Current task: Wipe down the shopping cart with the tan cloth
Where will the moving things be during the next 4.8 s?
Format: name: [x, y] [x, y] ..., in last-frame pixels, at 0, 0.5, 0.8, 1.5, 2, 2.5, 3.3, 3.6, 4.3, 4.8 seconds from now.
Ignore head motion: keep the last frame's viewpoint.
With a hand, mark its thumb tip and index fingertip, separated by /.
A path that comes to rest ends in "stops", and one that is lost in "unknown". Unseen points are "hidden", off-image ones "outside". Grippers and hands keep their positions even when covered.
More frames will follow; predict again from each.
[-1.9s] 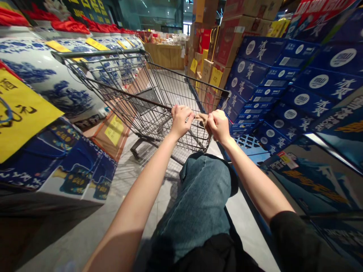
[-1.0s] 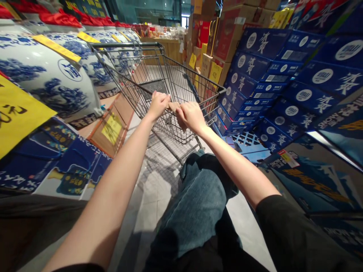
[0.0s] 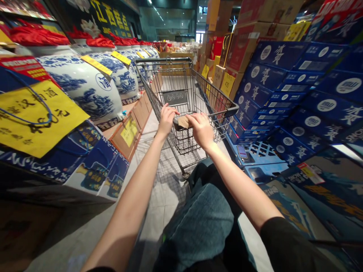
tan cloth: [183, 122] [190, 120] [199, 122] [186, 128] [187, 128] [195, 127] [182, 131] [187, 130] [189, 130] [192, 130]
left hand: [172, 112]/[178, 117] [175, 116]/[180, 122] [188, 120]/[190, 122] [168, 121]/[170, 127] [166, 117]/[168, 125] [167, 119]/[169, 124] stops
right hand: [193, 123]/[183, 118] [199, 122]/[189, 116] [205, 118]/[199, 117] [190, 121]/[184, 123] [192, 122]/[188, 121] [200, 122]/[194, 120] [189, 129]/[183, 119] [190, 128]/[185, 118] [190, 124]/[190, 121] [193, 123]/[193, 121]

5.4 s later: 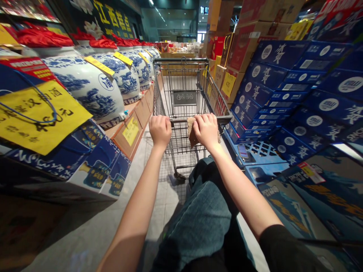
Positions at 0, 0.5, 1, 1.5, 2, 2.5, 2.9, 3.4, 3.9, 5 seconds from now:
tan cloth: [193, 129] [193, 129] [187, 129] [187, 130] [192, 130] [178, 131] [185, 130] [179, 132] [180, 132] [188, 130]
right hand: [195, 122]/[194, 119] [195, 122]/[193, 118] [187, 127]/[186, 117] [187, 125]/[187, 117] [194, 122]/[194, 119] [181, 128]/[180, 119] [189, 124]/[187, 117] [185, 126]/[179, 119] [182, 126]/[176, 119] [190, 124]/[188, 117]

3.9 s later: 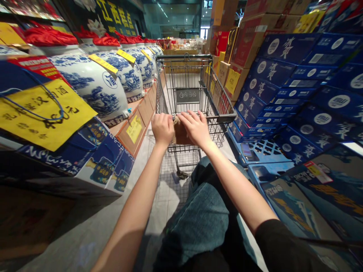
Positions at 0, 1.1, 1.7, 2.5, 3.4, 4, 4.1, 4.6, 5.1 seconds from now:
tan cloth: [182, 129] [190, 127] [188, 129] [189, 129] [189, 128] [182, 128] [182, 128] [185, 128] [188, 127]
right hand: [185, 124]/[178, 117] [192, 122]/[190, 115] [187, 127]/[185, 115] [189, 125]/[188, 114] [186, 127]/[187, 112] [188, 127]/[188, 114] [190, 125]/[191, 113] [186, 127]/[185, 116] [191, 125]/[190, 117]

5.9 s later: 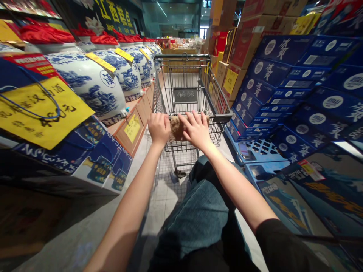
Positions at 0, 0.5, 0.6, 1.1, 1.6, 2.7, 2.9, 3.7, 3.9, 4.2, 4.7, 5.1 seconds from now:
tan cloth: [179, 128] [182, 127] [187, 127] [188, 128] [189, 128] [189, 128] [178, 128] [188, 128] [180, 128] [190, 128] [188, 127] [182, 127]
right hand: [184, 129]/[181, 116] [188, 127]/[185, 114] [191, 125]/[192, 112] [192, 122]/[192, 114] [192, 121]/[192, 115] [190, 123]/[189, 114] [180, 130]/[176, 117] [193, 120]/[191, 115] [181, 130]/[177, 117] [192, 120]/[191, 116] [190, 121]/[191, 114] [186, 124]/[186, 115]

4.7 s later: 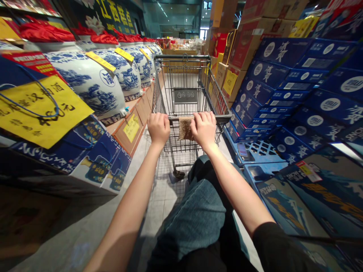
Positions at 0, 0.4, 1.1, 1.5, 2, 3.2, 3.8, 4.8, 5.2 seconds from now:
tan cloth: [188, 128] [182, 127] [189, 128] [188, 128] [189, 128] [176, 130] [181, 128] [183, 128] [176, 129]
right hand: [190, 121]/[191, 114] [186, 124]/[185, 115] [190, 122]/[191, 113] [191, 122]/[192, 115] [191, 122]/[192, 114] [182, 129]/[180, 116] [187, 125]/[186, 113] [190, 124]/[190, 112] [181, 132]/[180, 118]

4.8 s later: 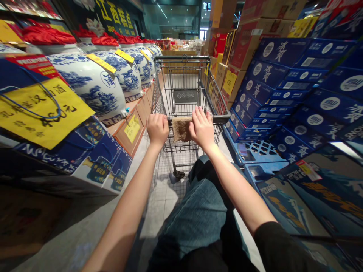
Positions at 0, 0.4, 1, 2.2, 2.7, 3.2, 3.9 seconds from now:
right hand: [190, 124]/[190, 112] [181, 133]/[180, 119] [180, 132]/[179, 118] [187, 127]/[186, 113] [186, 129]/[183, 115] [186, 128]/[183, 115] [188, 126]/[190, 113]

